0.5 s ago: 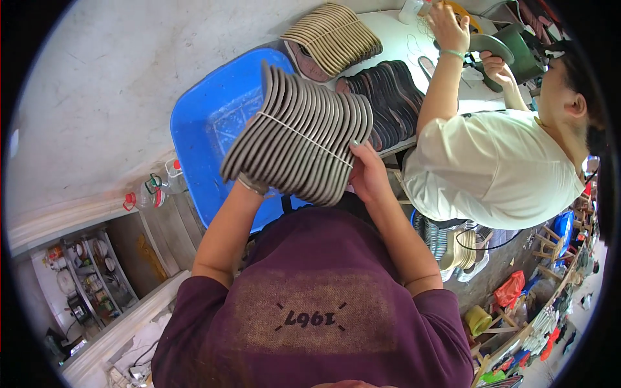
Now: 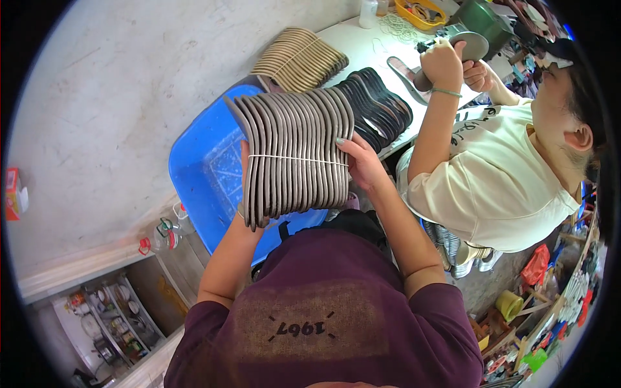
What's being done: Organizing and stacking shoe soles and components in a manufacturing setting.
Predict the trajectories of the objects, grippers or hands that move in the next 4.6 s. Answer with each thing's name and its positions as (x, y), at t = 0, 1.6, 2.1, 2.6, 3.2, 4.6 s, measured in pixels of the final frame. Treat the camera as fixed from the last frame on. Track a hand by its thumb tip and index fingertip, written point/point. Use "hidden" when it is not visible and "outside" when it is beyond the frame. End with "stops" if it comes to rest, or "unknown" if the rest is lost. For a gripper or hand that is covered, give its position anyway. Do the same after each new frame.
tied bundle of gray shoe soles: (295, 155) (296, 154) (294, 156) (289, 159) (267, 171) (267, 208)
left hand: (241, 142)/(275, 126) (261, 141)/(285, 132) (270, 146)/(296, 141) (276, 156)/(300, 155) (267, 171)/(287, 170) (249, 177)/(263, 188)
right hand: (340, 141)/(331, 128) (331, 130)/(329, 124) (327, 131)/(327, 120) (321, 137)/(323, 121) (332, 136)/(319, 129) (304, 222)/(331, 174)

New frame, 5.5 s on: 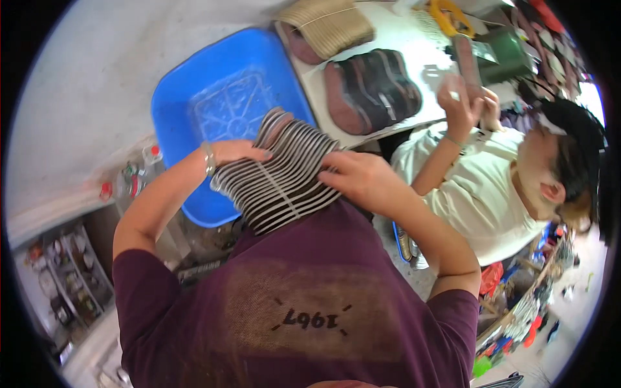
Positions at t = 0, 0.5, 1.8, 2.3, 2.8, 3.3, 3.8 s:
left hand: (270, 155)/(274, 162) (268, 156)/(273, 159) (256, 158)/(261, 161) (258, 155)/(264, 158) (254, 153)/(259, 157) (253, 151)/(260, 152) (254, 154)/(261, 158)
right hand: (339, 185)/(328, 177) (330, 188)/(328, 183) (315, 175)/(311, 171) (316, 172)/(316, 169) (471, 110)/(468, 104) (421, 143)/(421, 146) (357, 136)/(353, 133)

